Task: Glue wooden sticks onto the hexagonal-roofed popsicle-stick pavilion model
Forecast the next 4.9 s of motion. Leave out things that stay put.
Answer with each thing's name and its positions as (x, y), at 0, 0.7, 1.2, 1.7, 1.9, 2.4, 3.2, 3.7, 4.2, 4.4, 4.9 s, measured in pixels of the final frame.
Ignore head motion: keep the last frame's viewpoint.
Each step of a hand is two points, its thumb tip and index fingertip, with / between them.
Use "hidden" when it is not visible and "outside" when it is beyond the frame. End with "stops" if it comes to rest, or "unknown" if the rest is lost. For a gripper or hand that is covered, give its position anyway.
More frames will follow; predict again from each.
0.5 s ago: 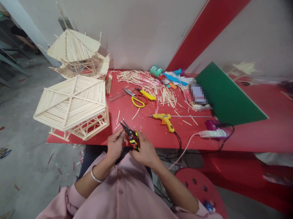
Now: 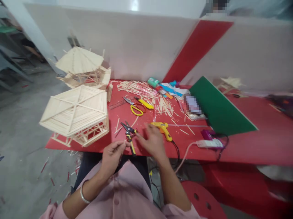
yellow hot glue gun: (162, 128) (169, 126) (163, 117) (171, 104) (168, 107) (104, 111) (98, 112) (97, 111) (98, 111) (99, 110) (102, 109)
wooden stick: (123, 144) (51, 108) (59, 121) (143, 61) (123, 65) (69, 97) (64, 106) (64, 105) (60, 96) (60, 95) (67, 102)
left hand: (127, 145)/(128, 146) (55, 107)/(49, 106) (52, 85)/(57, 89) (137, 78)/(131, 76) (115, 83)/(112, 80) (67, 109)/(68, 105) (66, 112)/(63, 112) (67, 113)/(64, 112) (64, 108)/(62, 106) (67, 106)/(64, 107) (70, 111)/(65, 108)
right hand: (143, 135)/(146, 127) (164, 136)/(167, 131) (156, 129)/(161, 124) (169, 117)/(164, 122) (163, 119)/(160, 122) (102, 118)/(112, 118) (101, 116)/(108, 116) (101, 115)/(106, 116) (103, 115)/(107, 115) (103, 114)/(107, 115) (107, 113)/(111, 113)

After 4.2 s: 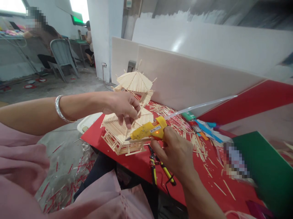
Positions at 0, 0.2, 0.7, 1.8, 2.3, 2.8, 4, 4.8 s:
yellow hot glue gun: (150, 130) (151, 130) (154, 130) (176, 130) (180, 130) (185, 131) (186, 131) (189, 133)
wooden stick: (139, 113) (139, 112) (139, 117) (140, 138) stops
left hand: (140, 123)/(137, 120) (142, 122)/(137, 121) (139, 126)/(136, 122) (140, 134)/(139, 133) (136, 135)/(138, 136) (136, 136)/(137, 138) (140, 135)/(140, 138) (143, 135)/(143, 137)
right hand: (156, 137)/(160, 138) (157, 137)/(162, 139) (161, 137)/(165, 138) (182, 137)/(185, 139) (186, 138)/(189, 137) (180, 139)/(193, 142) (180, 138)/(193, 144) (182, 139)/(195, 147)

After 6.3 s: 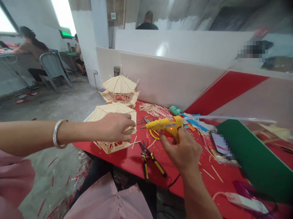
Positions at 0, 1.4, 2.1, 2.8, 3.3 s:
yellow hot glue gun: (167, 125) (161, 127) (165, 124) (175, 150) (173, 155)
left hand: (129, 138)/(130, 131) (117, 133)/(117, 135) (119, 125)/(118, 128) (143, 170)/(144, 173) (148, 154)/(147, 151)
right hand: (161, 130)/(172, 136) (157, 134)/(166, 139) (158, 131)/(169, 136) (179, 162)/(180, 155) (174, 163)/(177, 161)

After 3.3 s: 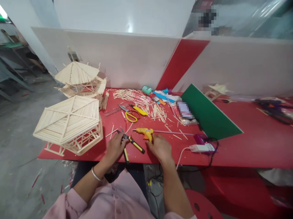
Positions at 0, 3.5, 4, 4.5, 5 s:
bunch of wooden sticks: hidden (119, 109) (126, 96) (137, 112) (130, 117)
left hand: (125, 139)/(124, 137) (121, 119)/(119, 115) (117, 114)/(117, 112) (137, 125)/(133, 118) (121, 125)/(125, 131)
right hand: (148, 139)/(151, 137) (112, 110)/(115, 114) (127, 78)/(124, 89) (131, 99)/(134, 108) (126, 114)/(130, 116)

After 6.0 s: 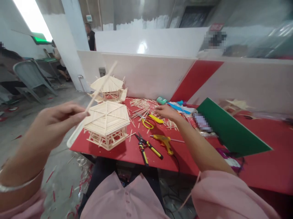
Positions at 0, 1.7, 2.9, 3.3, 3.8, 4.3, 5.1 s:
wooden stick: hidden (106, 146) (116, 136) stops
right hand: (152, 111)/(153, 112) (125, 142)/(121, 146) (137, 138)/(137, 129) (133, 134)/(131, 126) (132, 136)/(127, 129) (131, 137)/(125, 128) (129, 137)/(124, 127)

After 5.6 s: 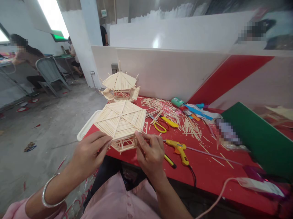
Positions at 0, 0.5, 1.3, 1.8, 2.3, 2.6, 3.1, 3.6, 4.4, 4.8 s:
black and yellow cutting pliers: (169, 161) (169, 161) (169, 161) (155, 150) (180, 174) (179, 170) (170, 166) (170, 167) (177, 171) (175, 168)
wooden stick: (124, 137) (123, 137) (126, 137) (179, 164) (165, 141) (165, 140) (168, 143) (168, 145) (166, 145) (165, 141)
left hand: (109, 141)/(114, 140) (108, 141)/(113, 141) (107, 144)/(112, 142) (162, 168)/(164, 173) (162, 149)/(158, 150) (162, 147)/(159, 149) (160, 150)/(160, 153) (160, 153)/(161, 155) (162, 153)/(161, 156) (157, 142)/(152, 136)
right hand: (140, 142)/(135, 131) (139, 141)/(135, 130) (147, 146)/(146, 134) (153, 164)/(161, 151) (192, 200)/(176, 183) (187, 193)/(172, 165) (180, 186)/(168, 159) (180, 187)/(167, 161) (189, 193)/(171, 173) (195, 197)/(179, 180)

